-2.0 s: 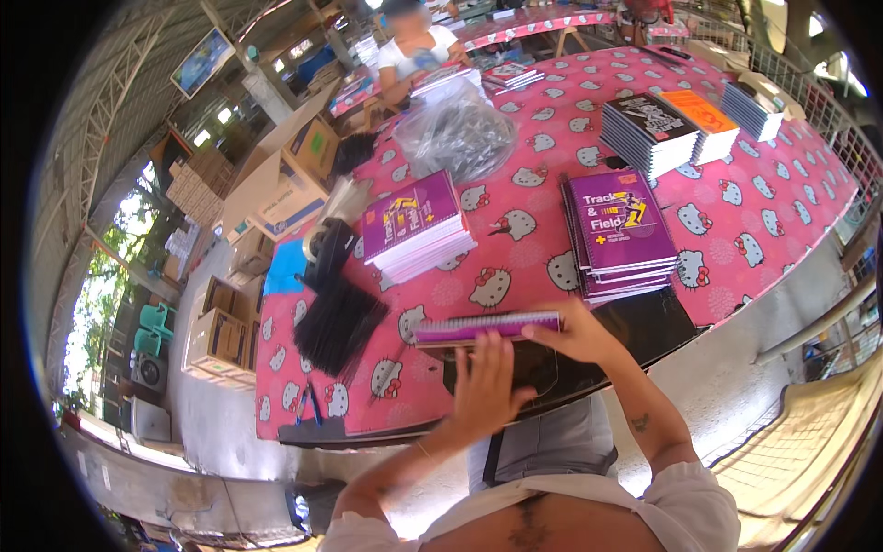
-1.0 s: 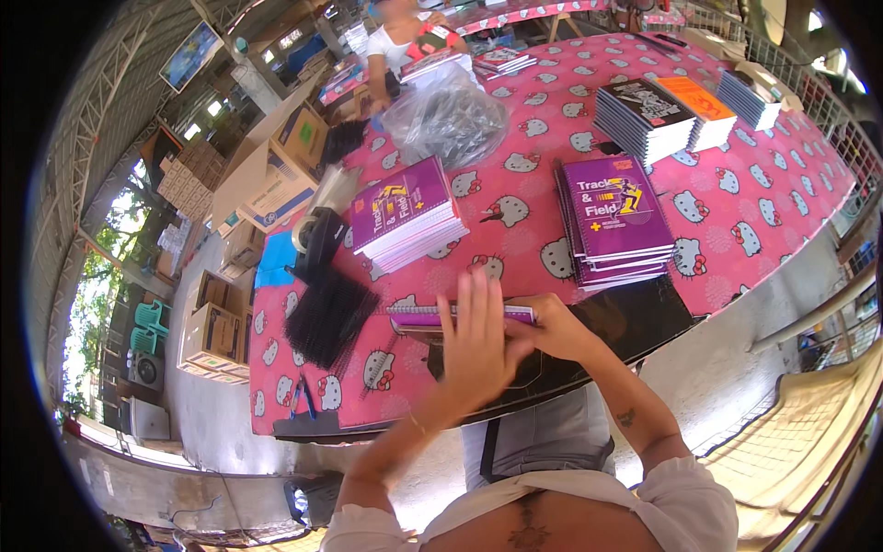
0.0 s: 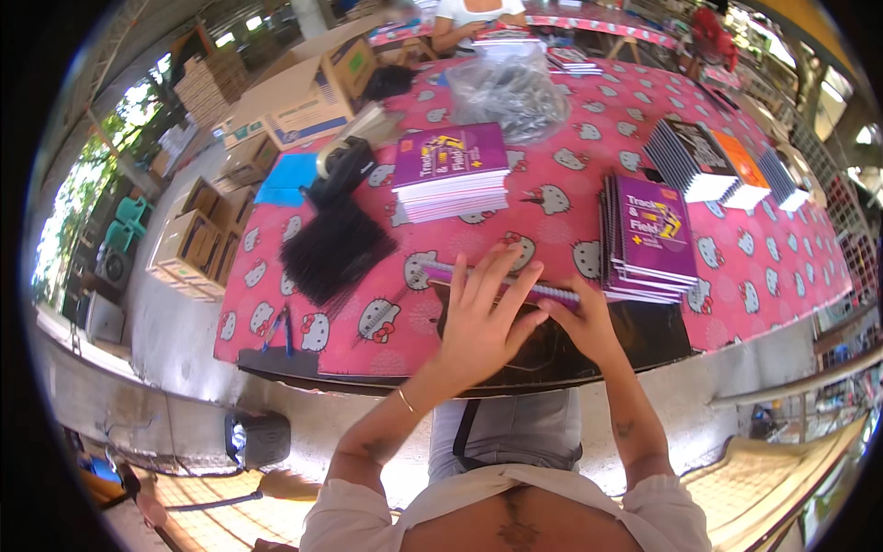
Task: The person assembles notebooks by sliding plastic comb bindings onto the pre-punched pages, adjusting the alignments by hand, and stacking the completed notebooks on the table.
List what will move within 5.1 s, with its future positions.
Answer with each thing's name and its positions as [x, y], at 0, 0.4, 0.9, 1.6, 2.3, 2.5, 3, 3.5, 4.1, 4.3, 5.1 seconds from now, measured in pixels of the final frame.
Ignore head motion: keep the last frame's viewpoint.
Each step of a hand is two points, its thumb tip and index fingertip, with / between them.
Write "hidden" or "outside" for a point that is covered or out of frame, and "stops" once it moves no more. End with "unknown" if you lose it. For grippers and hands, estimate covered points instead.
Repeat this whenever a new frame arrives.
purple Track & Field notebook: [499, 286] [501, 284] [500, 284] [660, 211] [664, 226] stops
purple Track & Field notebook: [450, 155] [450, 155] [450, 155] [452, 152] [540, 258] [547, 264] [506, 287] [529, 291] [540, 287] stops
black spiral binding coil: hidden hidden hidden hidden hidden hidden hidden [388, 268] [407, 286] [410, 286] [430, 273]
left hand: [532, 306]/[525, 263] [535, 288]/[536, 280] [540, 297]/[537, 283] [443, 185]/[447, 172] [537, 251]/[564, 233] [538, 256]/[562, 240] [399, 269]/[390, 243] [422, 265]/[417, 248] [451, 286]/[451, 274] [458, 281]/[452, 263] [498, 283]/[476, 239]
right hand: [543, 304]/[549, 285] [578, 288]/[571, 281] [571, 287]/[575, 280] [684, 238]/[713, 211] [558, 293]/[565, 280] [566, 297]/[570, 281] [533, 308]/[561, 266] [521, 314]/[535, 267] [483, 283]/[488, 279] [483, 287]/[486, 280] [518, 277]/[511, 271]

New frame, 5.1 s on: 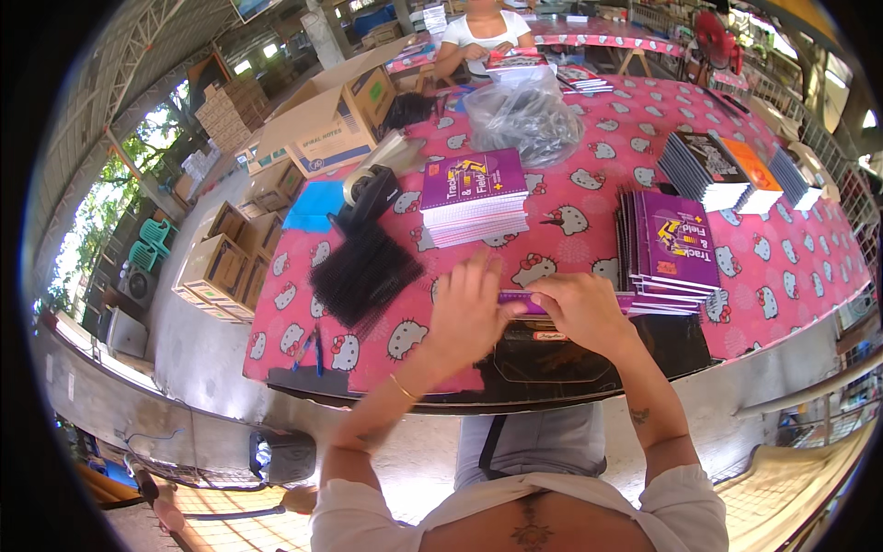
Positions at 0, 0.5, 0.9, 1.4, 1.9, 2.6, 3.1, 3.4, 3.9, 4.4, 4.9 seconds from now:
purple Track & Field notebook: [563, 302] [552, 307] [550, 301] [544, 302] [535, 308] [506, 310] stops
black spiral binding coil: [455, 295] [471, 298] [497, 287] [504, 289] [509, 299] [505, 301] [502, 301] [502, 303] [499, 305] [501, 300] [506, 304]
left hand: [520, 303]/[498, 262] [528, 321]/[493, 265] [544, 362]/[534, 299] [557, 354]/[544, 290] [559, 372]/[548, 314] [567, 315]/[535, 251] [549, 318]/[540, 280] [543, 306]/[538, 300] [546, 326]/[536, 307] [570, 372]/[555, 316] [558, 311]/[555, 300]
right hand: [538, 296]/[532, 291] [571, 311]/[556, 296] [564, 301]/[550, 288] [574, 316]/[566, 269] [565, 314]/[567, 302] [555, 322]/[551, 311] [550, 321]/[547, 311] [549, 325]/[545, 309] [558, 322]/[558, 306] [561, 318]/[564, 287] [580, 309]/[574, 290]

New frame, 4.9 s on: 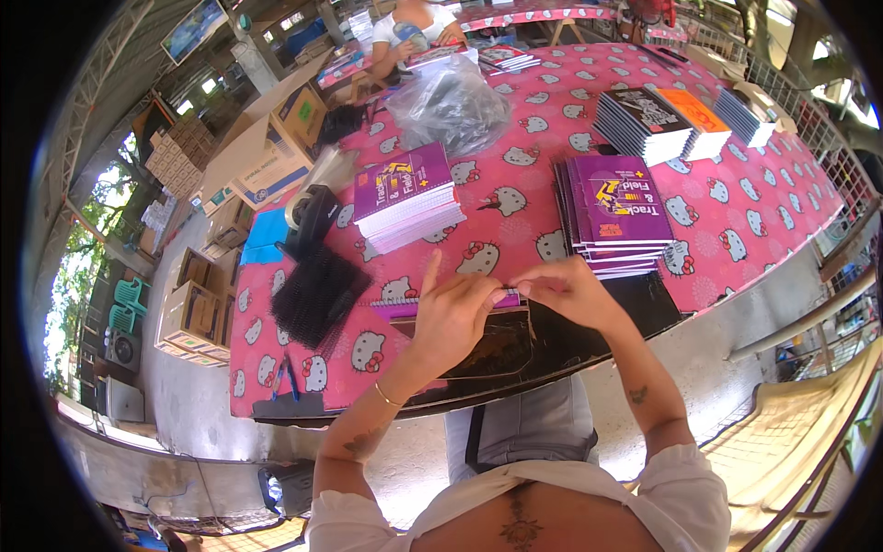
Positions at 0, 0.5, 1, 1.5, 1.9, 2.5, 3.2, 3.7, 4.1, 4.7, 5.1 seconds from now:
purple Track & Field notebook: [446, 306] [448, 309] [488, 286] [610, 190] stops
purple Track & Field notebook: [403, 181] [403, 181] [403, 181] [411, 205] [473, 279] [484, 294] [499, 290] [489, 293] [490, 291] [490, 290] [496, 293]
left hand: [499, 296]/[494, 286] [496, 308]/[491, 299] [460, 193]/[466, 168] [378, 202]/[384, 180] [467, 260]/[478, 247] [394, 309]/[391, 291] [400, 303]/[397, 298] [407, 321]/[399, 296] [405, 318]/[403, 312] [405, 316]/[404, 313] [408, 306]/[406, 302]
right hand: [523, 290]/[513, 272] [509, 296]/[517, 286] [537, 289]/[532, 281] [563, 250]/[580, 194] [518, 310]/[519, 289] [515, 305]/[525, 274] [440, 306]/[430, 285] [422, 313]/[419, 298] [420, 314]/[421, 304] [421, 312]/[423, 303] [426, 308]/[427, 304]

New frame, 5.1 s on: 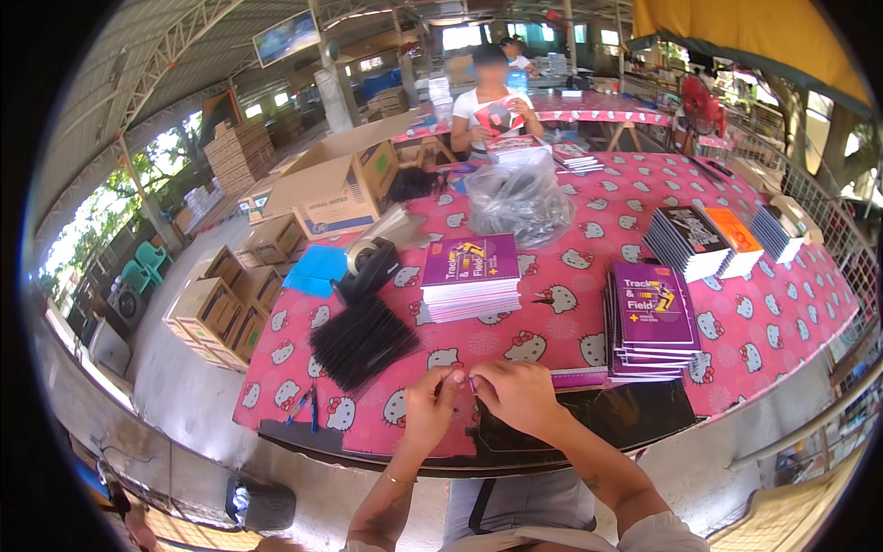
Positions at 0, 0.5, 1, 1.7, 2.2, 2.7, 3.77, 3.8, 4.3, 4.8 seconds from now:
black spiral binding coil: [436, 386] [443, 384] [431, 378] [429, 378] [438, 375] [431, 375] [444, 366] [445, 364] [472, 380] [482, 368]
left hand: [461, 375]/[459, 372] [467, 382]/[461, 374] [462, 386]/[460, 370] [459, 390]/[458, 376] [470, 381]/[468, 368] [464, 386]/[465, 366] [494, 377]/[483, 348] [498, 376]/[484, 344] [522, 428]/[493, 383] [543, 415]/[519, 367]
right hand: [479, 381]/[481, 377] [483, 378]/[481, 372] [484, 381]/[482, 371] [488, 381]/[483, 371] [489, 379]/[489, 371] [485, 384]/[485, 368] [516, 374]/[515, 372] [516, 373]/[515, 371] [546, 385]/[534, 371] [553, 380]/[542, 367]

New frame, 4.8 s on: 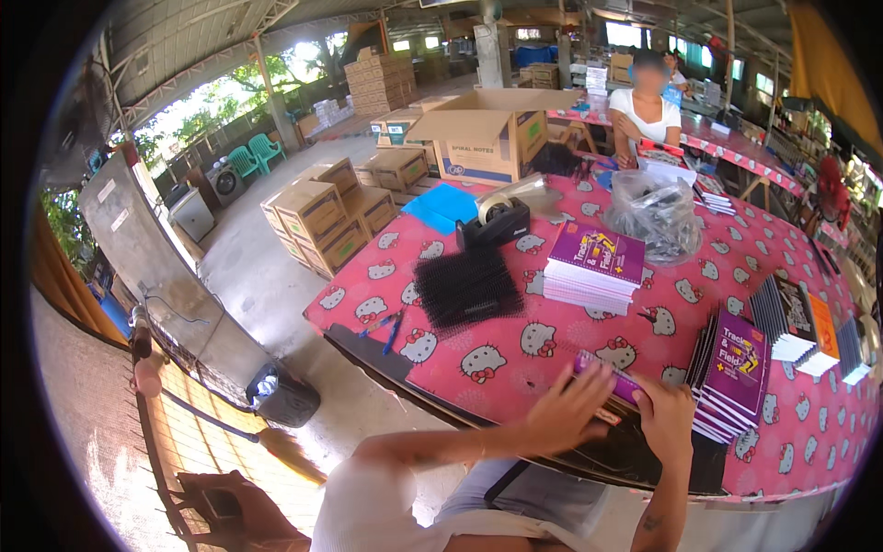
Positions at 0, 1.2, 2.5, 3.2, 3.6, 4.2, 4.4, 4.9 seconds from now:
purple Track & Field notebook: [624, 386] [615, 386] [586, 372] [596, 373] [591, 373] [775, 351] [747, 368] [749, 368]
purple Track & Field notebook: [597, 253] [597, 253] [597, 253] [597, 253] [597, 253] [601, 247] [605, 242] [632, 367]
black spiral binding coil: [579, 355] [601, 369] [596, 362] [605, 368] [599, 370] hidden hidden hidden
left hand: [610, 422]/[612, 368] [644, 388]/[646, 323] [625, 437]/[637, 380] [634, 393]/[632, 385] [626, 394]/[631, 387] [590, 272]/[594, 259] [590, 237]/[592, 233] [648, 357]/[669, 348]
right hand: [638, 393]/[635, 376] [637, 403]/[645, 395] [626, 400]/[631, 390] [652, 405]/[652, 399] [636, 394]/[648, 393] [788, 367]/[795, 358] [770, 378]/[798, 359] [649, 409]/[660, 396]

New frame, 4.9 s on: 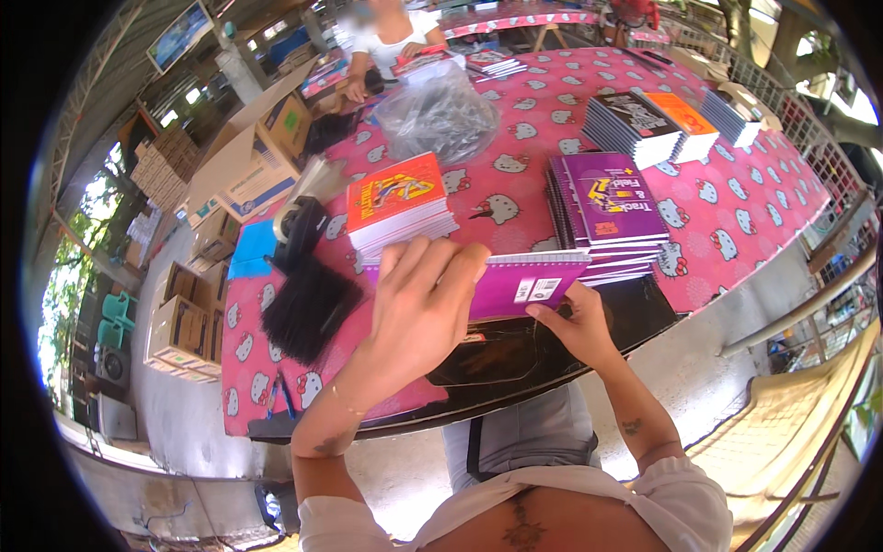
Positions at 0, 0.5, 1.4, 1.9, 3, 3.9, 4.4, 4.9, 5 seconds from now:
purple Track & Field notebook: [479, 284] [474, 312] [484, 313] [490, 307] [492, 306] [490, 309] [501, 304] [493, 307] [488, 307]
black spiral binding coil: hidden hidden [351, 320] [388, 341] [382, 336] [387, 326] [394, 326] [405, 321] [393, 319]
left hand: [467, 277]/[481, 255] [446, 322]/[454, 302] [362, 330]/[357, 323] [407, 335]/[403, 315] [407, 334]/[403, 315] [427, 324]/[419, 315] [462, 316]/[407, 270] [501, 357]/[459, 306] [479, 318]/[430, 269]
right hand: [530, 306]/[533, 287] [507, 329]/[517, 281] [522, 315]/[538, 269] [425, 330]/[425, 317] [427, 329]/[429, 317] [461, 313]/[462, 311] [470, 315]/[466, 308] [515, 304]/[497, 296] [506, 302]/[486, 294]

